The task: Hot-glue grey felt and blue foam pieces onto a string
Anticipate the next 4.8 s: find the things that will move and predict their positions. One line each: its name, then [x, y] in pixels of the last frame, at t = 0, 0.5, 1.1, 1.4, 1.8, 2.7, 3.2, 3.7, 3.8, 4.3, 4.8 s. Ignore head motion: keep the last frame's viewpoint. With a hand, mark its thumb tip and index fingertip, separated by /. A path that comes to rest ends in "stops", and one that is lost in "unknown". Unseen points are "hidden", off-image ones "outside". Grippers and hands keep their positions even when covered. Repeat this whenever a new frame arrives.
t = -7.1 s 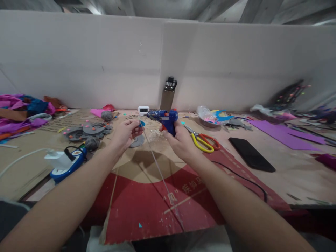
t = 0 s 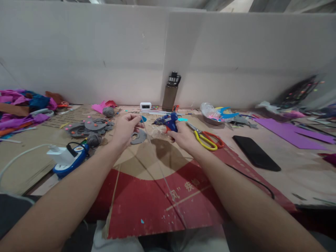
small blue foam piece: [143, 119] [154, 125] [157, 127] [157, 127] [159, 127] [159, 128] [159, 128] [162, 129] [160, 130] [159, 132] [156, 130]
grey string: [158, 162] [163, 167] [173, 168] [175, 169] [176, 169] [177, 170] stops
left hand: [142, 117]/[140, 119] [151, 125]/[154, 125] [157, 124]/[154, 126] [158, 125]/[154, 126] [159, 125]/[157, 124] [159, 125]/[156, 126] [159, 126]/[156, 126] [160, 127]/[160, 125] [161, 127]/[161, 128] [161, 128]/[162, 133] [157, 128]/[155, 131]
right hand: [168, 131]/[169, 130] [160, 125]/[164, 125] [161, 126]/[162, 129] [162, 127]/[164, 132] [163, 126]/[165, 131] [164, 127]/[165, 132] [164, 126]/[165, 131] [167, 128]/[167, 132] [166, 129]/[166, 133] [164, 131]/[164, 134] [159, 131]/[158, 132]

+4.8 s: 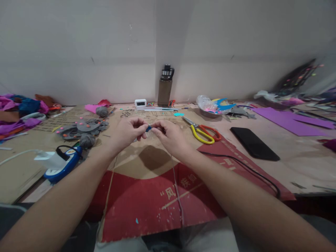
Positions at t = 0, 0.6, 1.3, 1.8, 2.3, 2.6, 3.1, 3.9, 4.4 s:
blue hot glue gun: hidden hidden [165, 126] [166, 126] [163, 110] [158, 114] [157, 116] stops
small blue foam piece: [149, 128] [152, 131] [129, 112] [136, 116] stops
grey string: [173, 169] [175, 169] [153, 162] [152, 169] [153, 162] stops
left hand: [150, 126]/[148, 129] [153, 128]/[152, 130] [129, 111]/[127, 113] [136, 114]/[134, 117] stops
right hand: [152, 129]/[151, 130] [155, 128]/[155, 132] [152, 130]/[151, 139] [168, 133]/[169, 130] [162, 125]/[160, 117] [158, 128]/[155, 123] [157, 128]/[154, 122] stops

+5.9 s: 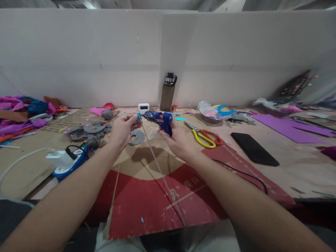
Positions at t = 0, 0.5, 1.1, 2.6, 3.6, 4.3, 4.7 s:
small blue foam piece: [139, 117] [139, 116] [139, 117] [154, 124] [155, 128] stops
grey string: [156, 162] [157, 162] [156, 162] [172, 168] [176, 170] stops
left hand: [140, 116]/[138, 118] [139, 115]/[137, 118] [139, 115]/[137, 117] [154, 122]/[153, 124] [157, 125]/[155, 127] stops
right hand: [162, 130]/[159, 121] [162, 130]/[160, 124] [161, 130]/[159, 122] [157, 123]/[158, 126] [158, 125]/[158, 129] stops

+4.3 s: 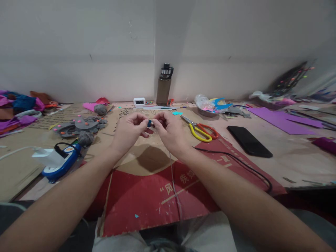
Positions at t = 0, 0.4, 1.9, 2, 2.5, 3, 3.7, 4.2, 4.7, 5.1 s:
right hand: [153, 120]/[155, 123] [153, 121]/[154, 124] [155, 124]/[156, 127] [154, 123]/[156, 127] [155, 123]/[156, 128] [158, 127]/[159, 129] [153, 127]/[155, 129] [155, 124]/[158, 128] [154, 124]/[157, 123] [156, 123]/[160, 125]

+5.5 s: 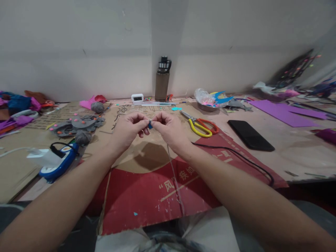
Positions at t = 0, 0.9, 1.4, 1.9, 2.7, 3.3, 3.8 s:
blue hot glue gun: hidden hidden [160, 122] [158, 116] [155, 105] stops
small blue foam piece: [150, 125] [148, 119] [141, 113] [136, 109] [128, 107] stops
grey string: [171, 164] [171, 162] [161, 157] [158, 157] [149, 153] stops
left hand: [151, 121]/[149, 124] [149, 118]/[146, 119] [141, 113]/[139, 114] [136, 109]/[134, 110] [129, 107]/[126, 109] stops
right hand: [152, 123]/[155, 125] [153, 118]/[156, 119] [159, 112]/[157, 119] unknown

